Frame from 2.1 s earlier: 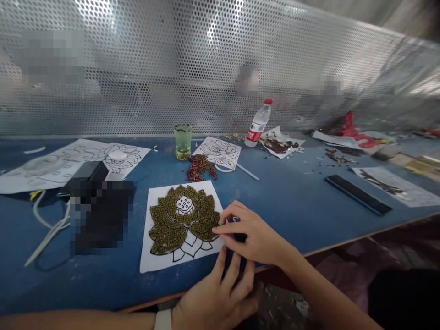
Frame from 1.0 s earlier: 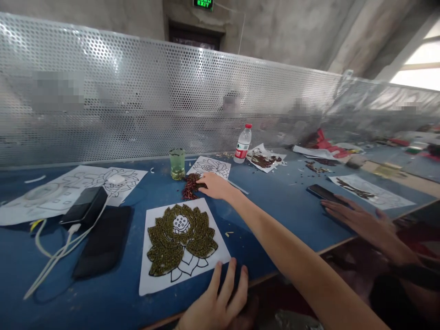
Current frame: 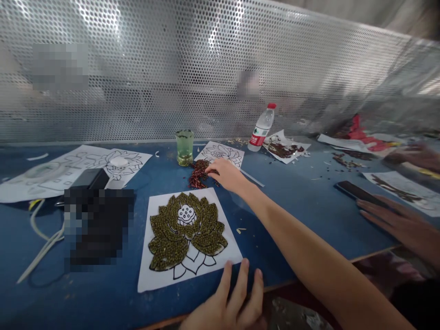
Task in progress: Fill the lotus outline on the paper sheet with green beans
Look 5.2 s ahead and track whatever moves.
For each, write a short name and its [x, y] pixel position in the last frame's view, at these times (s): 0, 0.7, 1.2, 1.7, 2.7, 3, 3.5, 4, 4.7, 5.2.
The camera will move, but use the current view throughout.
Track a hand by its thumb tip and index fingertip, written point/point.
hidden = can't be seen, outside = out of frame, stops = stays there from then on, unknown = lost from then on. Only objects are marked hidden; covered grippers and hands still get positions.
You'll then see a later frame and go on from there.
green bean: hidden hidden hidden hidden [216, 234] [217, 244] [223, 248] [223, 250] [222, 247] [219, 250]
left hand: [256, 313]/[264, 286] [254, 313]/[263, 284] [254, 312]/[264, 286] [256, 307]/[262, 281] [260, 324]/[272, 298] [260, 325]/[272, 300] [259, 323]/[271, 300] [258, 325]/[272, 301] stops
right hand: [209, 173]/[205, 174] [201, 176]/[201, 171] [201, 176]/[201, 169] [202, 173]/[202, 168] [218, 233]/[213, 237] [222, 245]/[216, 248] [233, 249]/[224, 255] [235, 252]/[228, 257] [228, 251]/[222, 253] [230, 255]/[220, 257]

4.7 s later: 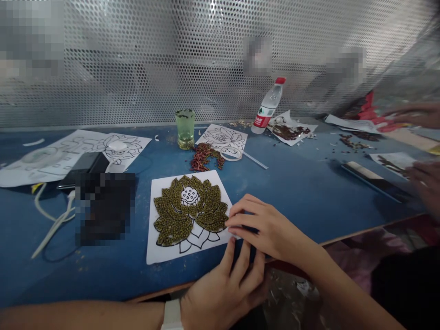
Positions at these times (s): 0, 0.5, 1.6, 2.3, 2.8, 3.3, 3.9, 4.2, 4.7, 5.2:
green bean: hidden hidden hidden hidden hidden hidden [213, 151] [219, 206] [225, 225] [224, 220]
left hand: [258, 290]/[270, 271] [258, 292]/[272, 273] [253, 283]/[263, 258] [259, 283]/[267, 258] [258, 279]/[266, 255] [260, 281]/[265, 255] [262, 286]/[270, 267] [259, 287]/[276, 270] [261, 288]/[271, 271] [260, 290]/[269, 269]
right hand: [231, 228]/[225, 230] [233, 232]/[223, 233] [211, 155]/[206, 154] [218, 154]/[215, 156] [211, 155]/[213, 153] [210, 155]/[212, 151] [216, 152]/[213, 157] [223, 201]/[221, 209] [233, 227]/[225, 236] [234, 225]/[224, 228]

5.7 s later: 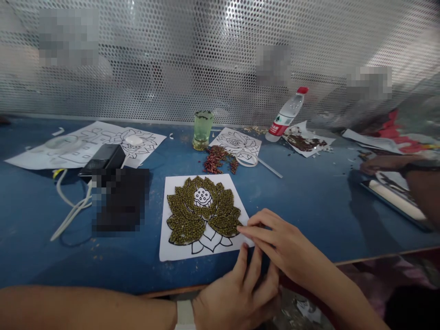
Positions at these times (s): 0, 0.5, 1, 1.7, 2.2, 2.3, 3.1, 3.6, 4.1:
left hand: [273, 302]/[282, 284] [274, 303]/[283, 285] [273, 300]/[283, 280] [270, 300]/[283, 280] [269, 301]/[283, 282] [269, 301]/[283, 281] [272, 300]/[283, 280] [262, 284]/[276, 265] [259, 287]/[277, 268]
right hand: [256, 233]/[238, 240] [255, 238]/[235, 238] [246, 230]/[243, 233] [257, 238]/[244, 240] [254, 239]/[238, 234] [252, 239]/[238, 237] [246, 236]/[233, 228] [220, 165]/[216, 166] [217, 164]/[214, 166]

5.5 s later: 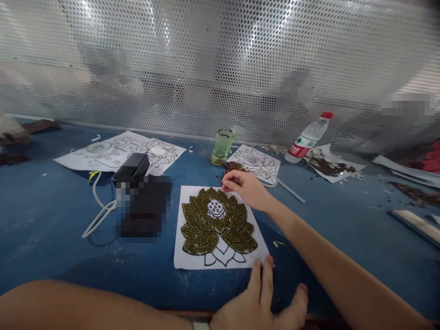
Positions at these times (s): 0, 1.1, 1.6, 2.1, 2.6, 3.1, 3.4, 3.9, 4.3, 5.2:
pinch of green beans: [223, 183] [224, 185] [230, 183] [236, 237] [243, 248] [242, 230] [243, 207] stops
left hand: [283, 316]/[299, 298] [286, 319]/[302, 299] outside/[312, 315] outside/[318, 318] outside/[317, 321] outside/[321, 316] [281, 290]/[282, 281] [237, 248]/[244, 254] [231, 252]/[242, 256] [231, 255]/[239, 260]
right hand: [224, 181]/[224, 184] [224, 181]/[224, 184] [231, 183]/[231, 186] [238, 235]/[242, 244] [247, 246]/[253, 253] [245, 231]/[245, 235] [246, 212]/[247, 215] stops

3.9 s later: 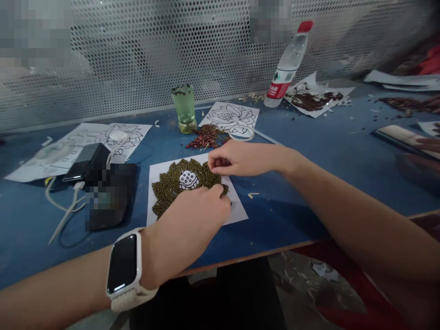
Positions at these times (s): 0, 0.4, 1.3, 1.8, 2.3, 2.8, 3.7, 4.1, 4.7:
pinch of green beans: [211, 170] [210, 173] [210, 171] [209, 172] [209, 173] [209, 172] [219, 210] stops
left hand: [207, 212]/[215, 216] [202, 218]/[214, 218] [202, 220]/[212, 222] [202, 228]/[211, 226] [207, 221]/[215, 226] [199, 233]/[214, 230] [243, 264]/[233, 256] [247, 270]/[236, 262] [256, 274]/[241, 269]
right hand: [214, 173]/[218, 174] [214, 176]/[216, 177] [213, 175]/[216, 176] [212, 175]/[216, 177] [211, 176]/[215, 177] [211, 176]/[215, 178] [228, 210]/[226, 221] [225, 214]/[219, 219] [230, 225]/[220, 222]

